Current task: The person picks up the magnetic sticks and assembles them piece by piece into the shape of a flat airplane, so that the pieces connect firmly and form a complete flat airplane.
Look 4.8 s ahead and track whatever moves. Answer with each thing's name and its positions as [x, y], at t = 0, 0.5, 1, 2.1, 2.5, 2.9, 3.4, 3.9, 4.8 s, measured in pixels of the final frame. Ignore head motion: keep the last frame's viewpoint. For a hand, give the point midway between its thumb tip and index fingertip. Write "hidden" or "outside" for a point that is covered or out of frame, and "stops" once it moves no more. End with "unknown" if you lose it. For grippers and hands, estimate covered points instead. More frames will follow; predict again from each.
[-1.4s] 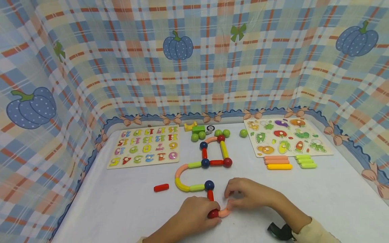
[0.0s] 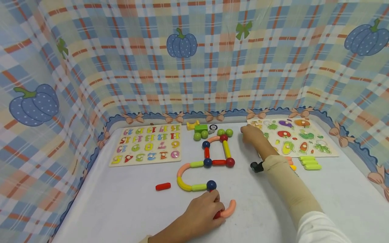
green magnetic ball: [247, 149] [247, 163] [243, 198] [251, 218] stops
long yellow magnetic stick: [294, 167] [294, 167] [294, 167] [282, 167] [282, 173] [248, 193] [242, 192] [242, 195] [241, 198]
left hand: [226, 215] [227, 216] [227, 216] [226, 219] [226, 220] [226, 221] [226, 221] [226, 222] [219, 205]
right hand: [244, 135] [242, 166] [238, 192] [279, 168] [277, 176] [248, 187] [242, 187] [242, 191] [243, 168]

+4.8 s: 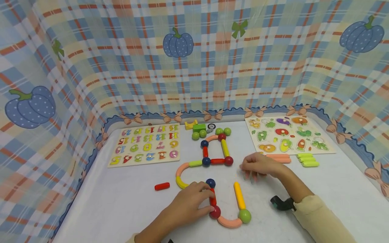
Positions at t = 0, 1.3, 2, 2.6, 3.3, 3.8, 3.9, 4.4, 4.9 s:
green magnetic ball: [227, 132] [242, 181] [234, 177] [235, 178] [235, 178] [236, 179] [236, 180] [236, 183] [236, 185]
short red magnetic stick: [162, 186] [162, 186] [162, 186] [162, 186] [174, 176] [224, 182] [224, 183] [224, 182] [225, 186]
left hand: [218, 204] [249, 213] [249, 212] [209, 191] [177, 180] [222, 184] stops
right hand: [241, 167] [237, 176] [232, 178] [232, 179] [232, 181] [233, 182] [233, 182] [233, 185] [237, 180]

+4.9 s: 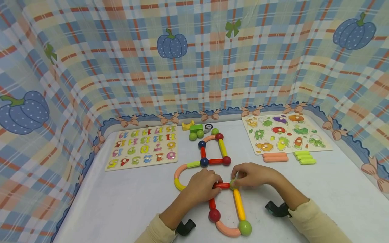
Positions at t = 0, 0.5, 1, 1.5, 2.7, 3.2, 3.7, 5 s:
long pink magnetic stick: [275, 159] [272, 160] [263, 164] [242, 162] stops
long pink magnetic stick: [275, 155] [275, 155] [275, 155] [275, 155] [271, 162] [247, 177] [246, 179] [249, 172]
left hand: [222, 186] [226, 185] [231, 176] [232, 178] [232, 185] [232, 186] [232, 186] [249, 187]
right hand: [235, 180] [270, 158] [261, 165] [238, 163] [267, 164] [243, 180] [239, 182] [224, 133]

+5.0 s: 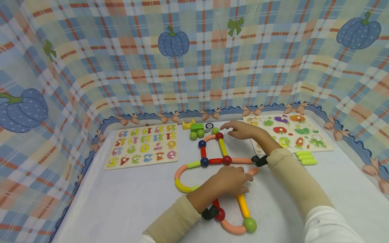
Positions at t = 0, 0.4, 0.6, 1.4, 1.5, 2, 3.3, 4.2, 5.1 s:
green magnetic ball: [215, 131] [223, 131] [226, 131] [260, 160] [259, 160] [259, 162] [260, 167] stops
short lime magnetic stick: [303, 153] [303, 153] [303, 153] [303, 153] [303, 153] [303, 153] [303, 150] [272, 158] [266, 160]
right hand: [225, 132] [219, 132] [226, 134] [254, 163] [252, 163] [251, 163] [296, 150] [272, 159] unknown

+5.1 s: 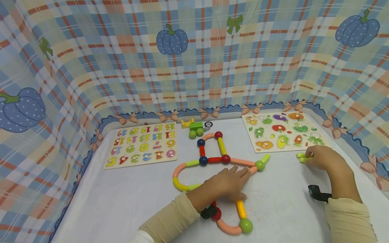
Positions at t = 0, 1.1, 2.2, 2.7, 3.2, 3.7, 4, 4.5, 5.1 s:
green magnetic ball: [192, 134] [192, 134] [192, 134] [188, 136] [228, 139] [274, 153] stops

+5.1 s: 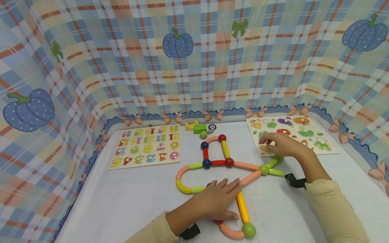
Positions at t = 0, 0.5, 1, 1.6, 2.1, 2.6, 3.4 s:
short lime magnetic stick: [311, 160] [311, 160] [311, 160] [311, 160] [311, 160] [311, 160] [295, 159]
green magnetic ball: [203, 135] [203, 135] [203, 135] [240, 137] [292, 169] [288, 170] [290, 172]
left hand: [242, 200] [232, 204] [231, 204] unknown
right hand: [262, 145] [210, 135] [202, 138] [236, 140] [284, 172] [279, 172] [295, 162]

